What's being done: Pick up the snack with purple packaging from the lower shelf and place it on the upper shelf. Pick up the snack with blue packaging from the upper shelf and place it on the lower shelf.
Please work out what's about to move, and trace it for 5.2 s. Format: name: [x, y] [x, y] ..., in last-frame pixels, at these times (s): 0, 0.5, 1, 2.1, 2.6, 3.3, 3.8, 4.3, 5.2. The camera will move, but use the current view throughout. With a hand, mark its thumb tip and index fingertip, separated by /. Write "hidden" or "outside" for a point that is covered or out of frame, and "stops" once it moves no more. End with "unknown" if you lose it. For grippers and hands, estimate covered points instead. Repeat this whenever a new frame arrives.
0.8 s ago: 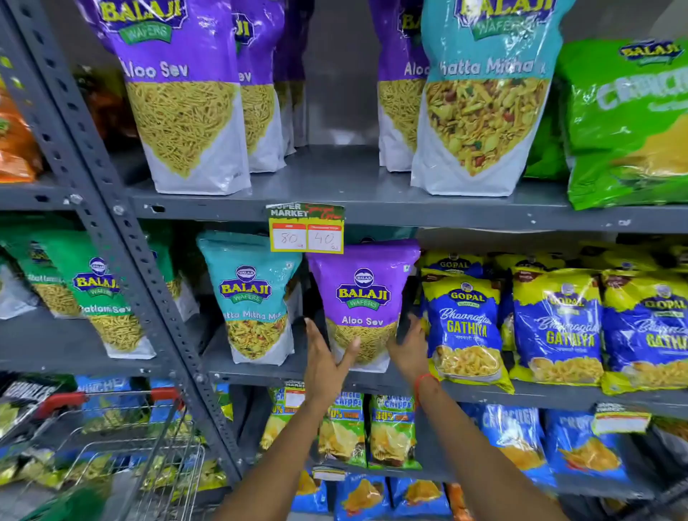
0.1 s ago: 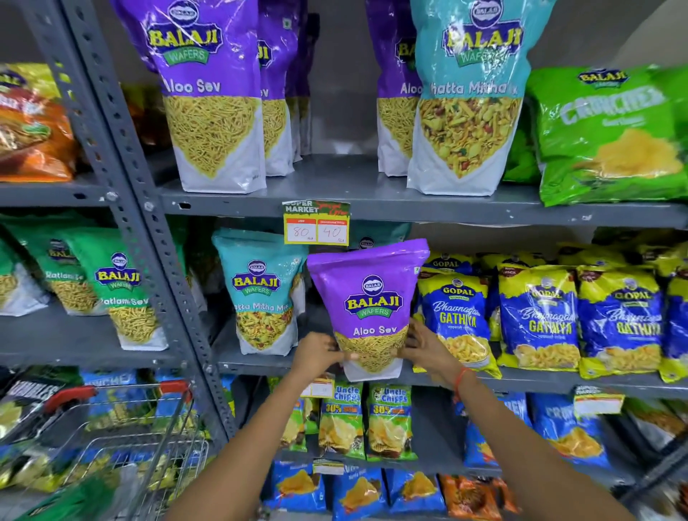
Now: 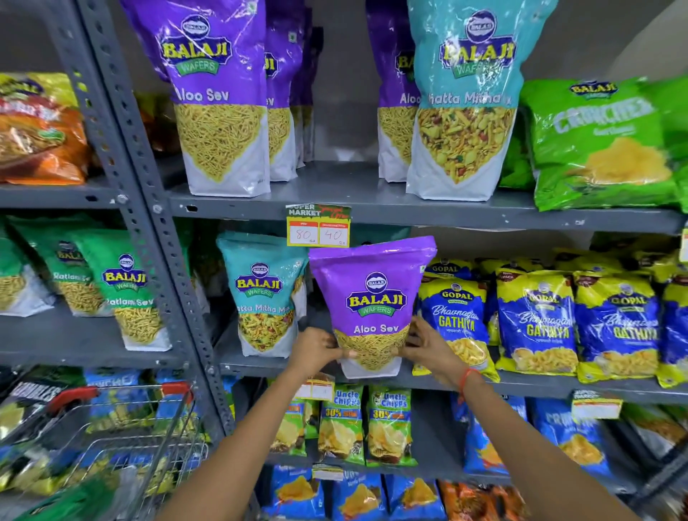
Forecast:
purple Balaji Aloo Sev pouch: [373, 307] [369, 217] [359, 79] [341, 101] stops
teal Balaji Khatta Mitha pouch: [469, 97] [469, 97] [469, 97] [471, 97] [484, 103] [442, 190] [379, 295] [373, 308] [369, 298]
left hand: [361, 354]/[336, 362] [336, 278]/[328, 276] [327, 142]/[317, 147] [452, 132]/[413, 112] [475, 145]/[438, 161] [416, 246]/[403, 235] [360, 336]/[348, 307] [361, 344]/[350, 325] [354, 272]/[351, 286]
right hand: [391, 354]/[396, 323] [391, 280]/[398, 247] [386, 145]/[398, 133] [478, 123]/[501, 108] [513, 118]/[531, 118] [441, 232]/[453, 215] [378, 339]/[393, 303] [375, 340]/[386, 309] [383, 261]/[387, 271]

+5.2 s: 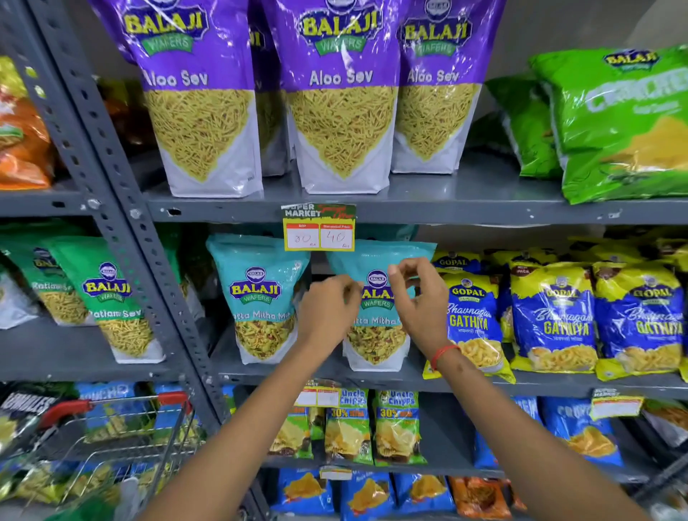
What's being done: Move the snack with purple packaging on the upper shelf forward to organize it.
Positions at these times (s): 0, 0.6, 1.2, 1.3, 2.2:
purple Balaji Aloo Sev pouch: [341, 80] [339, 76] [393, 81] [414, 81] [444, 81]
left hand: [360, 278]/[357, 292] [341, 104]/[293, 81] [370, 170]/[355, 143] [386, 170]/[371, 144] [432, 164]/[400, 140]
right hand: [394, 265]/[397, 276] [365, 103]/[398, 93] [413, 136]/[417, 148] [432, 133]/[431, 146] [467, 126]/[468, 134]

